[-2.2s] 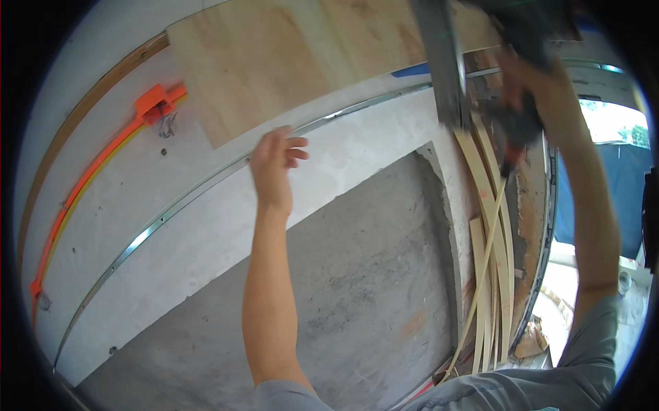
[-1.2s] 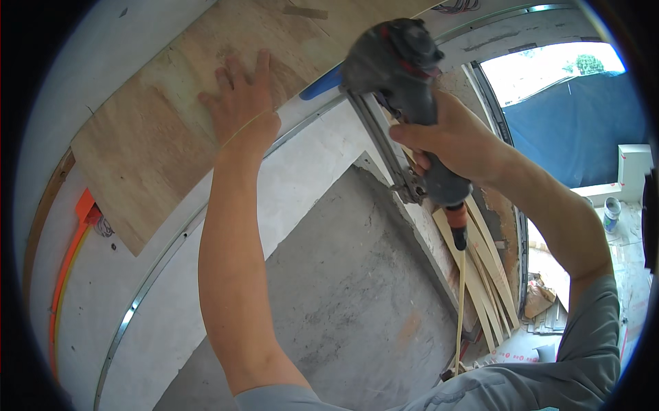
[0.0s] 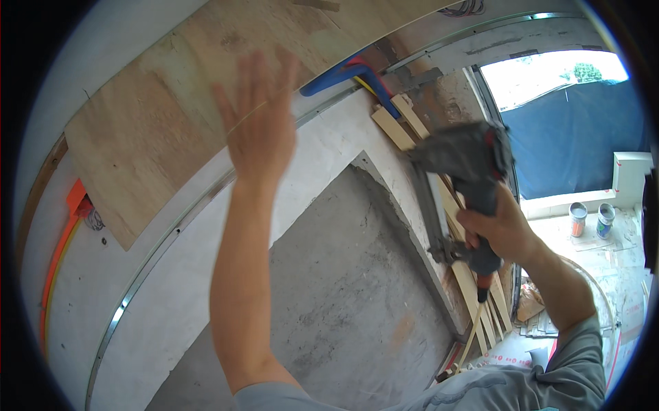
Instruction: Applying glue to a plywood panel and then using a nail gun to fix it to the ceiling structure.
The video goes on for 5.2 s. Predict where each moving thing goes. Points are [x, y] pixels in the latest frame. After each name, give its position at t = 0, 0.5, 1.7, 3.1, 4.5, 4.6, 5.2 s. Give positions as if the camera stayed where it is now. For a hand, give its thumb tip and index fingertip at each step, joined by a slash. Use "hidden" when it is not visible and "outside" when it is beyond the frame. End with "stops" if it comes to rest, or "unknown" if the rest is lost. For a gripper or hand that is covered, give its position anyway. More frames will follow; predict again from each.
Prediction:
dark gray pneumatic nail gun: [468, 185] [512, 251] [424, 192] [315, 195] [485, 267] [485, 267] [494, 272]
left hand: [284, 109]/[295, 56] [278, 138]/[280, 132] [193, 156]/[218, 157] [172, 159]/[194, 168] [167, 174]/[198, 204] [170, 175]/[199, 206] [140, 196]/[161, 199]
right hand: [458, 212]/[468, 211] [505, 264]/[508, 264] [421, 219]/[425, 208] [315, 233]/[325, 224] [482, 273]/[486, 278] [483, 274]/[486, 280] [488, 279]/[491, 283]

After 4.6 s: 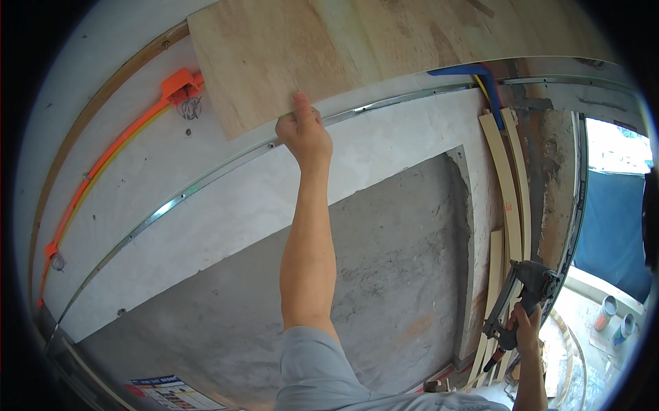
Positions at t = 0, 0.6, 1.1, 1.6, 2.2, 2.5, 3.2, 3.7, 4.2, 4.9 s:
dark gray pneumatic nail gun: [523, 298] [527, 307] [533, 312] [536, 318] [532, 313] [545, 320] [598, 286] hidden hidden hidden
left hand: [297, 90]/[310, 129] [258, 98]/[274, 109] [286, 106]/[304, 124] [257, 97]/[281, 108] [446, 74]/[454, 82] [535, 48]/[548, 53] unknown
right hand: [518, 303]/[518, 310] [520, 311]/[520, 315] [522, 316]/[524, 318] [530, 318]/[529, 323] [524, 315]/[525, 320] [536, 323]/[537, 326] [588, 290]/[588, 294] [627, 147]/[629, 141] unknown

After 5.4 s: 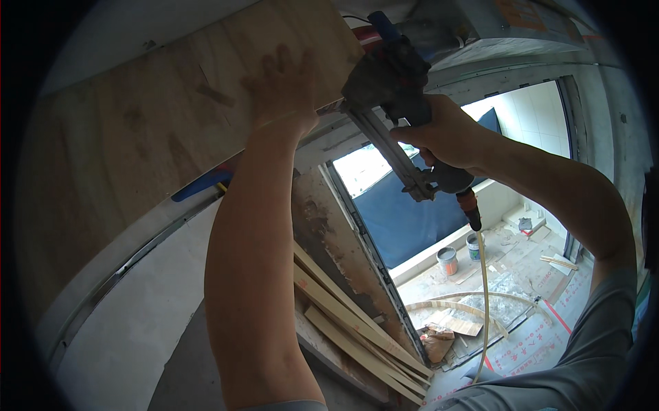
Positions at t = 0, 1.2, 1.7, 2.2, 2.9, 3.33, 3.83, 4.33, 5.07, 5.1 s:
dark gray pneumatic nail gun: [402, 108] [388, 33] [275, 12] [278, 9] hidden hidden hidden hidden hidden hidden
left hand: [295, 102]/[307, 49] [301, 100]/[309, 48] [314, 105]/[312, 49] unknown
right hand: [395, 139]/[403, 135] [383, 60]/[391, 55] outside outside outside outside outside outside outside outside

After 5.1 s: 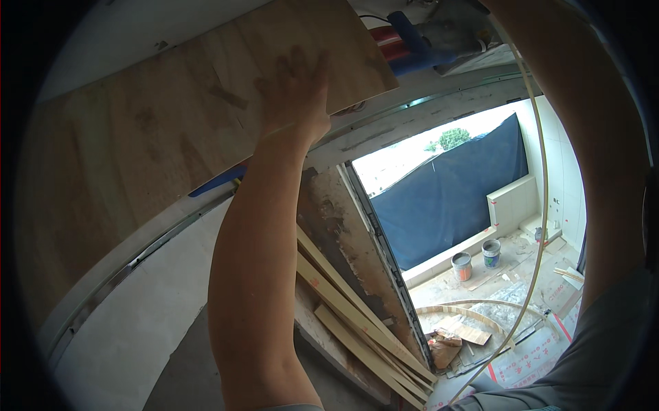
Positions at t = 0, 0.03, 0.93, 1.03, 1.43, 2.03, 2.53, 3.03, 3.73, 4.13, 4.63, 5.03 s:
dark gray pneumatic nail gun: hidden hidden [438, 9] [458, 24] [527, 233] [476, 316] [476, 330] [469, 336] [466, 342] [468, 343] [466, 346] [460, 348]
left hand: [309, 101]/[325, 53] [307, 101]/[324, 53] [308, 103]/[324, 52] [309, 104]/[326, 52] [307, 110]/[323, 55] [379, 175]/[377, 167] [371, 104]/[361, 83] [360, 82]/[366, 74] [368, 88]/[368, 78] [369, 88]/[373, 79] [339, 107]/[340, 100] [250, 150]/[247, 135]
right hand: outside outside outside outside [516, 246]/[521, 245] [470, 320]/[472, 321] [472, 333]/[475, 335] [466, 338]/[468, 340] [462, 344]/[465, 345] [464, 345]/[467, 345] [461, 347]/[463, 349] [457, 348]/[459, 352]

